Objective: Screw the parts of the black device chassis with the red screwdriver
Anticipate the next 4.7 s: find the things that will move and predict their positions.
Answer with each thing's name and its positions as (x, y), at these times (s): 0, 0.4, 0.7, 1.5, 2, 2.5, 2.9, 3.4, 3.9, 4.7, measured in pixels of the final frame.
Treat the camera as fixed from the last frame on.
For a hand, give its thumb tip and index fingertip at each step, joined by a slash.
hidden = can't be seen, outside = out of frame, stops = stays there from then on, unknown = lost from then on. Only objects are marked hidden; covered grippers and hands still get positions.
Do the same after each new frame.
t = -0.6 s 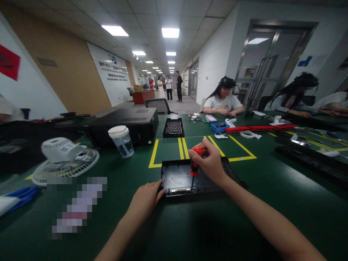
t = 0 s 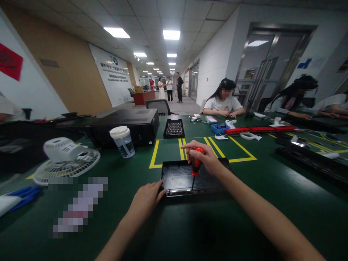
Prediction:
right hand: (190, 152)/(183, 150) (190, 156)/(187, 156) (191, 148)/(192, 154) (198, 145)/(192, 154) (201, 146)/(195, 151) (202, 147)/(198, 150) (202, 148)/(199, 149) (202, 149)/(202, 150) (200, 150)/(204, 151) (194, 151)/(202, 153)

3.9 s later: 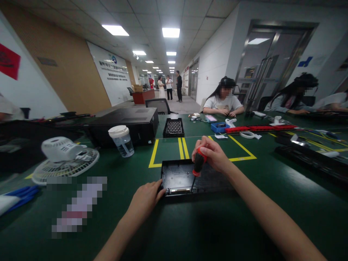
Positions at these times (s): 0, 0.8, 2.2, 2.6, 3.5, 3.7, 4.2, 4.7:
right hand: (200, 149)/(204, 150) (193, 150)/(201, 152) (185, 148)/(194, 151) (192, 145)/(189, 152) (199, 139)/(194, 148) (197, 142)/(193, 151) (194, 144)/(189, 154) (195, 145)/(190, 153)

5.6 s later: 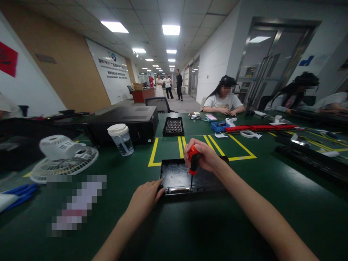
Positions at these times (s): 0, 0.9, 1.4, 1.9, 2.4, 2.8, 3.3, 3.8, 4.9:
right hand: (196, 146)/(191, 151) (194, 148)/(194, 150) (195, 148)/(196, 151) (196, 147)/(199, 149) (192, 148)/(198, 150) (189, 147)/(197, 150) (189, 146)/(199, 152) (190, 145)/(201, 153) (189, 145)/(197, 151)

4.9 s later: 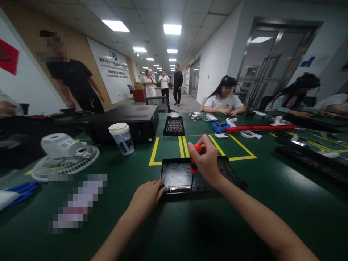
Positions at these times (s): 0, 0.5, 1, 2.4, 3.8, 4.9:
right hand: (190, 144)/(198, 150) (191, 144)/(191, 154) (192, 148)/(186, 154) (193, 142)/(189, 150) stops

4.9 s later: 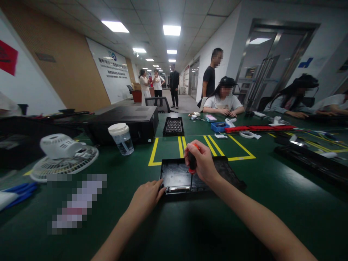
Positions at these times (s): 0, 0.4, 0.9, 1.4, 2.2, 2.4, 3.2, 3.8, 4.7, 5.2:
right hand: (189, 145)/(189, 152) (189, 145)/(190, 152) (188, 145)/(192, 152) (191, 144)/(195, 150) (193, 144)/(198, 151) (202, 141)/(194, 149) (200, 145)/(192, 154) (193, 145)/(189, 155) (199, 142)/(196, 152) (201, 143)/(197, 152)

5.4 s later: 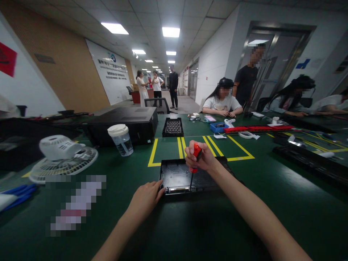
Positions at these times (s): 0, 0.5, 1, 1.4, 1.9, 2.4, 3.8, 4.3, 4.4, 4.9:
right hand: (198, 143)/(194, 153) (195, 146)/(190, 153) (194, 145)/(190, 150) (193, 144)/(190, 150) (193, 145)/(190, 151) (194, 144)/(192, 151) (191, 145)/(196, 151) (190, 145)/(196, 151) (189, 146)/(196, 150) (200, 143)/(189, 150)

